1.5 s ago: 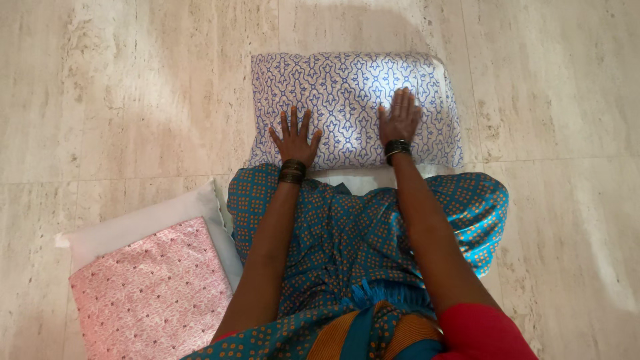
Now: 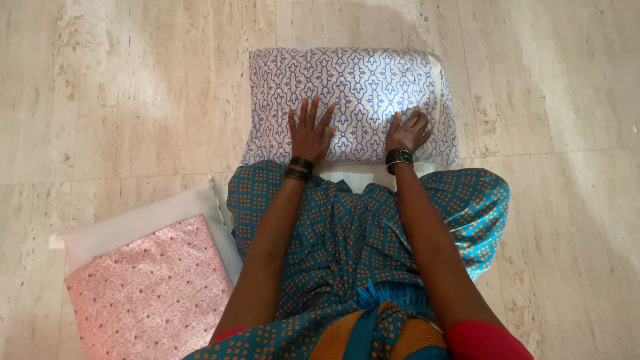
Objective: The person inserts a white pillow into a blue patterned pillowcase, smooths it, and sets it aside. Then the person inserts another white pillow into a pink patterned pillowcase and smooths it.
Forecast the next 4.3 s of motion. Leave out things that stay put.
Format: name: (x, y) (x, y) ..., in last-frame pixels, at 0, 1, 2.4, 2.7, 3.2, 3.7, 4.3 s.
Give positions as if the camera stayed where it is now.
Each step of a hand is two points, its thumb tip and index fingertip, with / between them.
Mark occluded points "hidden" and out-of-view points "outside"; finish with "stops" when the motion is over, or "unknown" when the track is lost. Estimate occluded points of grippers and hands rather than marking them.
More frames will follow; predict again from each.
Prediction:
left hand: (333, 128)/(327, 109) (348, 168)/(338, 163) (324, 124)/(329, 141) (325, 125)/(331, 137) (338, 138)/(335, 145) (337, 138)/(335, 144) (349, 146)/(332, 138)
right hand: (396, 114)/(417, 109) (382, 97)/(404, 80) (348, 116)/(365, 95) (393, 107)/(418, 97) (396, 108)/(421, 100) (331, 132)/(337, 107) (396, 109)/(418, 97)

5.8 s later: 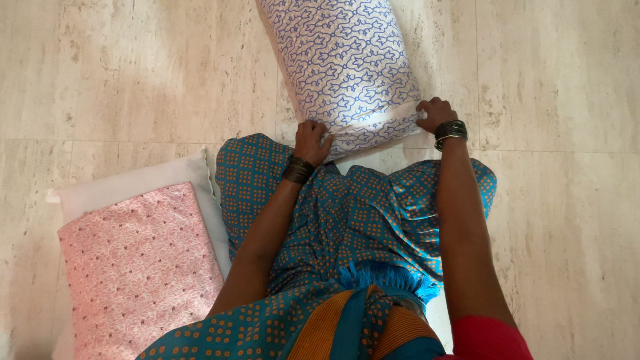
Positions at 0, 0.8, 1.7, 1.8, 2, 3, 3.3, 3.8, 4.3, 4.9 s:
pillow in blue patterned pillowcase: (342, 58) (341, 59) (341, 79) (342, 78) (343, 83) (334, 99) (331, 96) stops
left hand: (332, 138)/(325, 130) (314, 129)/(307, 122) (342, 138)/(342, 119) (341, 133)/(340, 111) (341, 129)/(343, 122) (336, 93)/(331, 68) (336, 95)/(331, 71) (334, 98)/(331, 75) (334, 97)/(329, 75) (329, 102)/(323, 79)
right hand: (420, 125)/(419, 111) (400, 133)/(400, 124) (397, 123)/(417, 118) (402, 120)/(422, 113) (414, 122)/(421, 114) (402, 166)/(398, 170) (380, 125)/(390, 120) (360, 92)/(379, 76) (391, 99)/(414, 88) (370, 77)/(388, 64)

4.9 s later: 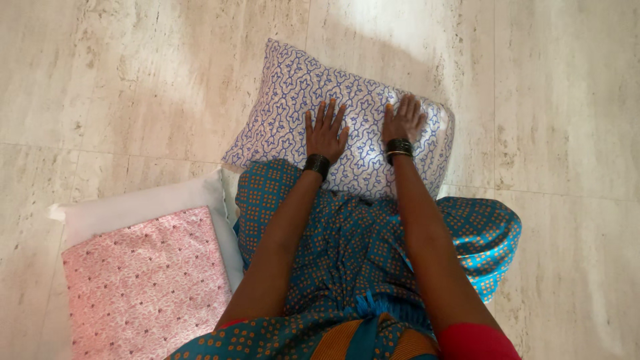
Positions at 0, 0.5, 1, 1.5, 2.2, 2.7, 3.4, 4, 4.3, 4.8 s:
pillow in blue patterned pillowcase: (344, 126) (344, 126) (345, 133) (378, 129) outside outside outside outside outside hidden
pink patterned pillowcase: (147, 290) (147, 290) (147, 290) (147, 290) (147, 290) (147, 290) (161, 359) (145, 342) (297, 201) (407, 125)
white pillow: (151, 267) (151, 267) (151, 267) (151, 267) (151, 267) (151, 267) (158, 347) (143, 327) (294, 177) (405, 116)
left hand: (346, 128)/(342, 105) (342, 127)/(339, 106) (287, 110)/(256, 101) (293, 97)/(274, 96) (498, 216)/(513, 199) (325, 220)/(327, 193) outside (117, 326)/(76, 327) (233, 174)/(199, 141) (370, 162)/(356, 148)
right hand: (388, 105)/(406, 94) (352, 154)/(366, 131) (418, 140)/(445, 152) (451, 143)/(456, 136) outside outside (204, 302)/(221, 261) (236, 287)/(239, 229) (392, 162)/(401, 113) (424, 165)/(438, 137)

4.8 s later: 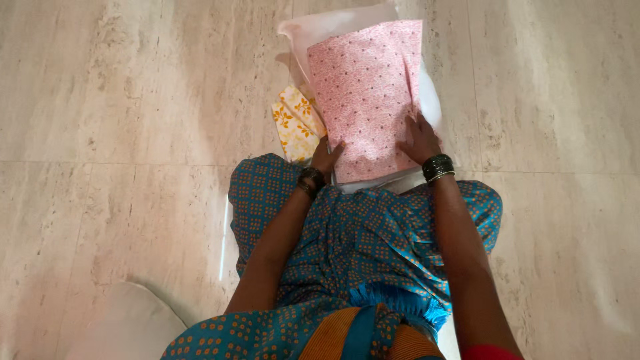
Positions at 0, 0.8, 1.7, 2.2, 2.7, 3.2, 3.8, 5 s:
pink patterned pillowcase: (368, 98) (382, 96) (374, 97) (372, 103) (342, 99) (338, 93) (350, 88) (368, 90)
yellow floral pillowcase: (298, 122) (304, 119) (130, 277) outside (105, 339) stops
left hand: (345, 142)/(331, 131) (320, 133)/(295, 123) (104, 358)/(74, 323) (109, 320)/(85, 313) (343, 153)/(345, 145) (334, 153)/(333, 145) (318, 144)/(318, 133) (304, 142)/(303, 142)
right hand: (398, 141)/(409, 112) (422, 123)/(438, 106) (411, 130)/(426, 113) (430, 125)/(440, 119) (362, 159)/(356, 145) (369, 147)/(374, 141) (327, 155)/(332, 144) (463, 115)/(456, 111)

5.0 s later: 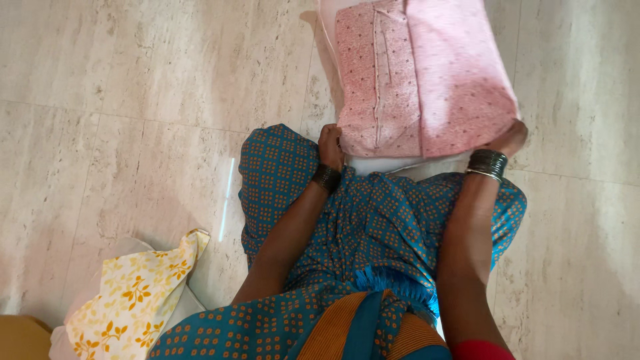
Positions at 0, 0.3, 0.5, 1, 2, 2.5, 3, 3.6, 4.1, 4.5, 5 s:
pink patterned pillowcase: (420, 80) (420, 83) (416, 88) (343, 111) (285, 124) (343, 102) (341, 123) (416, 137) (387, 27) (364, 54) (358, 34)
white pillow: (402, 74) (402, 74) (402, 74) (404, 77) (459, 89) (548, 127) (561, 135) (561, 135) (561, 135) (561, 135) (557, 124)
left hand: (340, 128)/(339, 128) (352, 134)/(341, 120) (351, 145)/(356, 118) (210, 153)/(169, 123) (246, 81)/(229, 37) (296, 55)/outside (406, 181)/(413, 158) (341, 117)/(351, 104) outside (310, 136)/(323, 131) (316, 111)/(317, 101)
right hand: (517, 118)/(510, 112) (537, 130)/(535, 123) (518, 126)/(518, 113) (454, 125)/(474, 118) (470, 134)/(462, 117) (515, 176)/(508, 152) (424, 171)/(416, 155) (558, 110)/(555, 109) outside (470, 119)/(468, 101) (504, 105)/(519, 69)

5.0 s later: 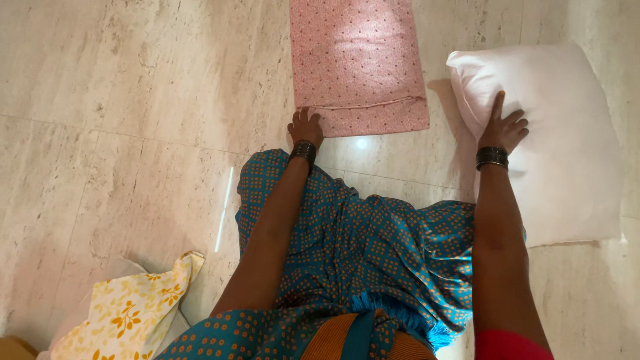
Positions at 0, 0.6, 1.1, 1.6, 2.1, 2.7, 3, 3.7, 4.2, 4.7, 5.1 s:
pink patterned pillowcase: (357, 55) (357, 62) (359, 56) (362, 51) (361, 48) (355, 43) (344, 36) (323, 50) (314, 75) (317, 95) (314, 103)
white pillow: (542, 142) (510, 162) (462, 165) (452, 159) (445, 155) (442, 152) (443, 140) (431, 127) (412, 120) (430, 117) (436, 127)
left hand: (316, 126)/(318, 116) (314, 123)/(316, 109) (314, 121)/(318, 110) (317, 101)/(314, 88) (313, 109)/(319, 96) (314, 107)/(319, 83) (328, 115)/(330, 89) (344, 140)/(344, 109) (350, 162)/(360, 128) (366, 166)/(376, 138) (372, 176)/(372, 165)
right hand: (497, 124)/(509, 89) (511, 148)/(510, 142) (462, 171)/(466, 159) (458, 178)/(467, 165) (454, 173)/(462, 163) (462, 159)/(470, 154) (444, 139)/(449, 129) (357, 149)/(351, 138) (328, 112)/(329, 102) (397, 130)/(390, 123) (448, 77)/(464, 65)

